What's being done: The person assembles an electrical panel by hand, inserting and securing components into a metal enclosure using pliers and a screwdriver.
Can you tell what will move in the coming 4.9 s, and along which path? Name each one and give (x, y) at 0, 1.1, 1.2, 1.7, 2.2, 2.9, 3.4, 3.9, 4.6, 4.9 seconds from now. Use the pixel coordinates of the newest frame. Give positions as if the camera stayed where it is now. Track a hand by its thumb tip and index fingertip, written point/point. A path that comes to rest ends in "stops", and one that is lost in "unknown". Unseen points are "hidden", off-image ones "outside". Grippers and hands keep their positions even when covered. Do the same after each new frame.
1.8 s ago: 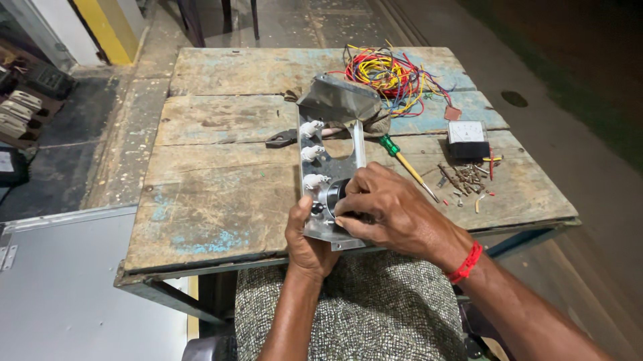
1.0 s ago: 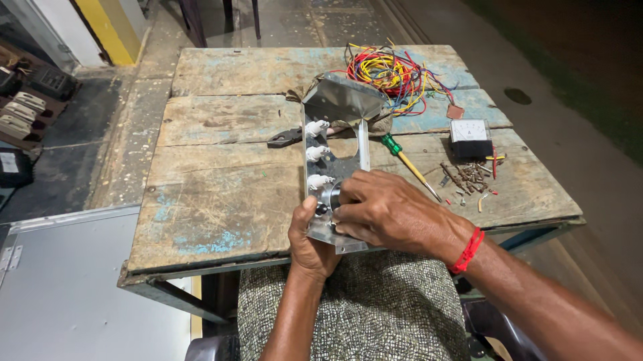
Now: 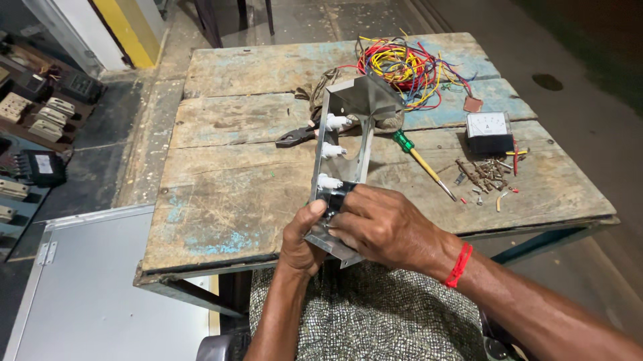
right hand: (337, 236)/(340, 225) (346, 244)/(335, 228) (347, 243)/(334, 228) (344, 239)/(335, 226) (345, 243)/(333, 229) (342, 238)/(337, 229) (345, 239)/(337, 227) (349, 240)/(336, 230) stops

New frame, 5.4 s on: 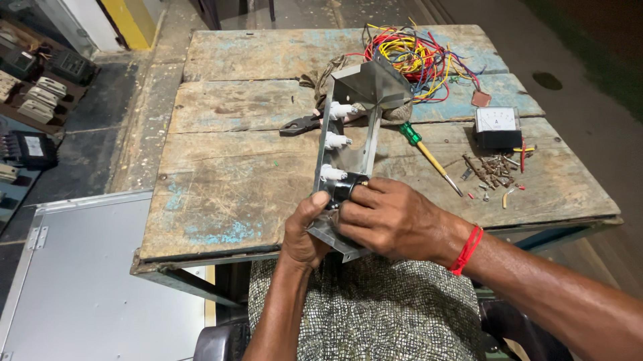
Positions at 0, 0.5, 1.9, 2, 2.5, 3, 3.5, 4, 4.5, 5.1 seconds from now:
metal panel enclosure with white lamp holders and black meter: (349, 158) (348, 158) (360, 169) (358, 168) (357, 166) stops
left hand: (318, 197)/(345, 195) (316, 195)/(343, 196) (348, 222)/(351, 167) (350, 222)/(349, 168) (344, 218)/(351, 169) (347, 217)/(348, 168) (341, 218)/(348, 169) (336, 214)/(347, 172) stops
right hand: (359, 236)/(347, 223) (360, 234)/(347, 222) (360, 237)/(362, 226) (361, 238)/(363, 226) (358, 234)/(366, 227) (359, 237)/(365, 232) (363, 241)/(360, 230) (364, 237)/(357, 225) (363, 234)/(355, 222) (369, 237)/(351, 228)

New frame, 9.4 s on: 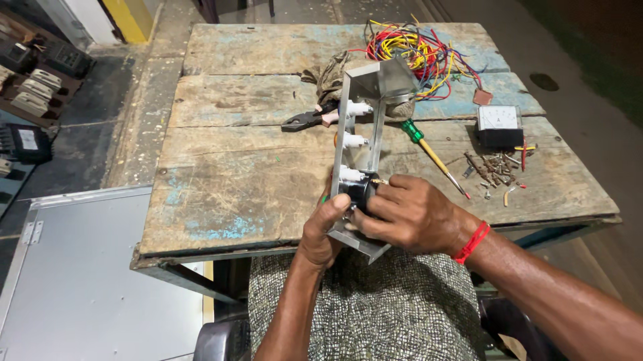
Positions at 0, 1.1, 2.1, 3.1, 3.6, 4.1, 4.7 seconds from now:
left hand: (342, 198)/(360, 169) (337, 202)/(356, 170) (339, 202)/(358, 166) (337, 199)/(362, 176) (344, 197)/(367, 180) (339, 197)/(364, 180) (339, 201)/(365, 190)

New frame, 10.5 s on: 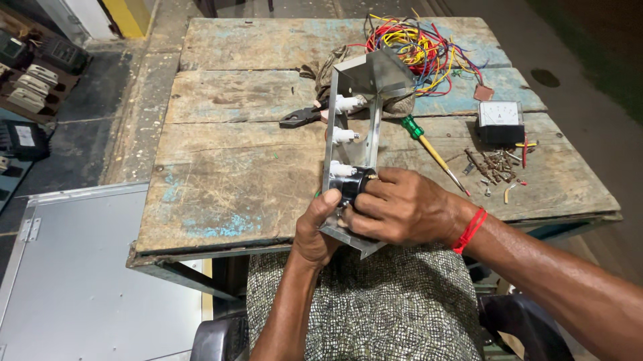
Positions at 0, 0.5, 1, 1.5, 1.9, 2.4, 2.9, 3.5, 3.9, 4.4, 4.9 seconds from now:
metal panel enclosure with white lamp holders and black meter: (353, 151) (355, 152) (355, 151) (353, 150) (354, 152) (355, 153) (273, 131) (251, 137) (161, 200) (150, 220) (228, 170)
pliers with pink handles: (312, 114) (312, 114) (312, 114) (312, 114) (312, 114) (312, 114) (312, 114) (320, 105) (269, 100) (259, 237) (315, 234)
left hand: (329, 194)/(354, 189) (331, 194)/(358, 188) (333, 196)/(358, 191) (327, 192)/(355, 186) (328, 195)/(356, 186) (325, 192)/(349, 187) (258, 174)/(277, 150) (220, 181)/(245, 148) (158, 249)/(178, 225) (87, 292)/(111, 276) (184, 207)/(204, 194)
right hand: (358, 220)/(354, 211) (360, 224)/(351, 217) (366, 222)/(349, 213) (361, 223)/(349, 213) (361, 222)/(350, 213) (363, 219)/(351, 210) (356, 124)/(359, 113) (333, 108)/(344, 106) (303, 131)/(294, 133) (254, 230)/(243, 232) (321, 246)/(307, 235)

